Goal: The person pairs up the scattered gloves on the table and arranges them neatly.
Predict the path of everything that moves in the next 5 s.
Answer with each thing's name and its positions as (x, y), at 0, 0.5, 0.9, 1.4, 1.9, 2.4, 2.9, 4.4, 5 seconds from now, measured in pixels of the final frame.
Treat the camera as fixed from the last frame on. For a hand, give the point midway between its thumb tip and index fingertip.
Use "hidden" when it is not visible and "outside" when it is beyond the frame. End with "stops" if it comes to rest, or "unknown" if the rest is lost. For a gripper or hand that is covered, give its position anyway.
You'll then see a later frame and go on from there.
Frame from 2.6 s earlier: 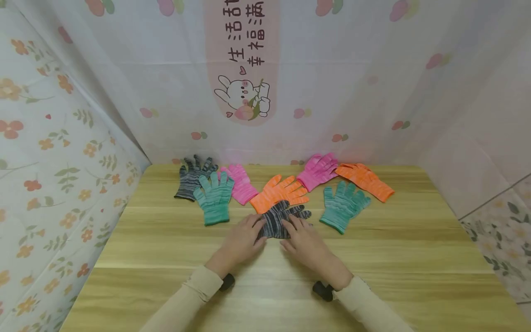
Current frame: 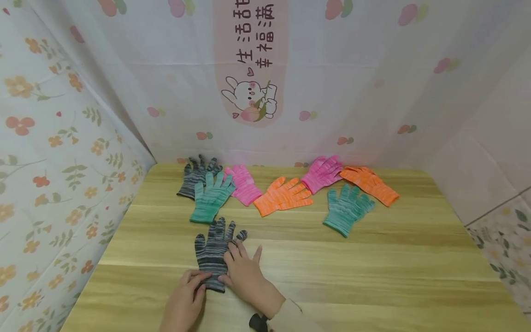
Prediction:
black and grey striped glove: (216, 253) (211, 248) (223, 245) (227, 242) (225, 241) (233, 240) stops
black and grey striped glove: (197, 176) (197, 176) (197, 176) (197, 176) (197, 176) (197, 176) (197, 177) (191, 171) (228, 185)
left hand: (211, 281) (208, 272) (221, 272) (226, 271) (213, 247) (182, 207) (188, 199) (189, 159) (228, 172)
right hand: (225, 269) (222, 261) (234, 258) (236, 265) stops

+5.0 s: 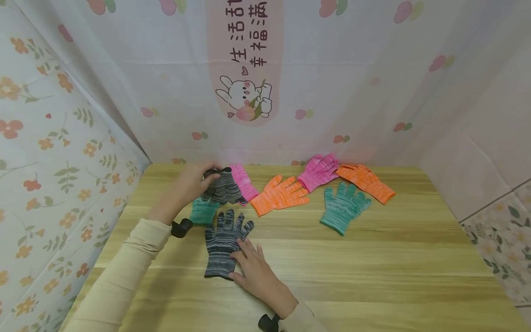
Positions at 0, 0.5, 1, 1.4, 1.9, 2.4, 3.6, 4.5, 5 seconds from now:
black and grey striped glove: (223, 186) (232, 192) (233, 202) (235, 222) (232, 231) (228, 238) (226, 240) (234, 238) (238, 235)
left hand: (223, 173) (232, 182) (234, 194) (232, 216) (228, 254) (221, 266) (219, 272) (227, 242) (243, 229)

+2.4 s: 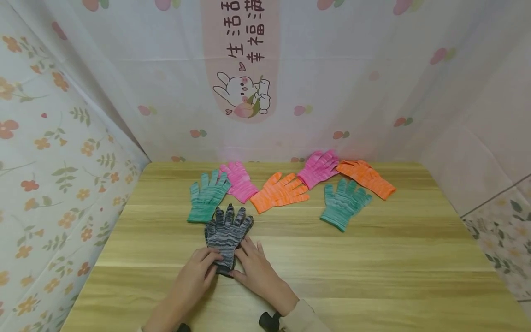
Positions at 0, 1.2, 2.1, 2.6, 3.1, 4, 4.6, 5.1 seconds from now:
left hand: (221, 264) (219, 270) (226, 240) (242, 226) (240, 224) (240, 223) (221, 230) (203, 232)
right hand: (234, 265) (232, 249) (239, 254) (239, 254) (240, 253) (239, 258) (236, 255) (225, 249)

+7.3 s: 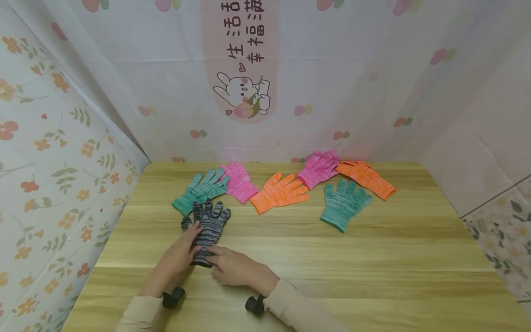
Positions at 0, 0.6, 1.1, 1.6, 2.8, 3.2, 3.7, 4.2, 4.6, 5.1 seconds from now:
orange knit glove: (280, 192) (279, 192) (274, 204) (256, 221) (246, 230) stops
orange knit glove: (367, 178) (367, 178) (367, 178) (367, 178) (367, 178) (367, 178) (366, 180) (374, 187) (381, 193) (328, 196)
left hand: (204, 237) (211, 230) (248, 236) (249, 245) (245, 251) stops
right hand: (212, 264) (260, 215) (262, 236) (260, 259) (287, 235) (346, 208) (382, 206) unknown

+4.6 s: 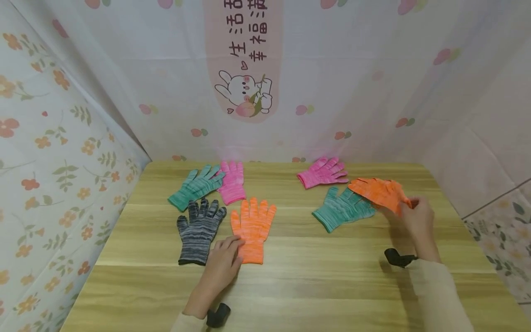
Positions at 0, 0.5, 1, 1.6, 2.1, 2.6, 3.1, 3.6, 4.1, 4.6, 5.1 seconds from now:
orange knit glove: (382, 194) (330, 196) (258, 194) (253, 216) (252, 225) (252, 226) (253, 226) stops
left hand: (246, 250) (246, 250) (246, 250) (244, 250) (240, 246) (243, 248) (242, 246) (241, 235) (243, 239) (251, 228) (254, 230)
right hand: (408, 203) (339, 170) (260, 197) (249, 241) (249, 254) (253, 262) (253, 263) (254, 261) (255, 261) (256, 261) (260, 250)

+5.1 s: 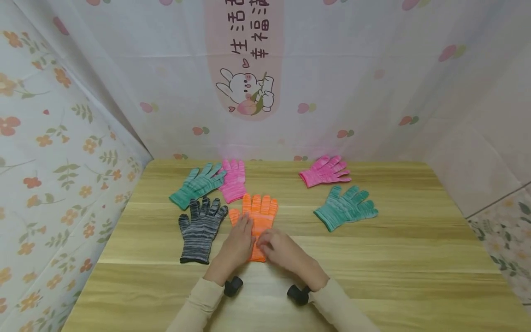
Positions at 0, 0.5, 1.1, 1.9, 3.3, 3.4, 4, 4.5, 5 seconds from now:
pink knit glove: (324, 172) (324, 172) (324, 172) (324, 172) (320, 172) (314, 173) (296, 212) (296, 229) (296, 228)
left hand: (256, 229) (245, 225) (246, 224) (244, 227) (263, 243) (262, 243) (280, 249) (294, 258) (295, 256)
right hand: (261, 249) (265, 226) (262, 236) (260, 244) (304, 191) (302, 196) (294, 248) (304, 246) (304, 243)

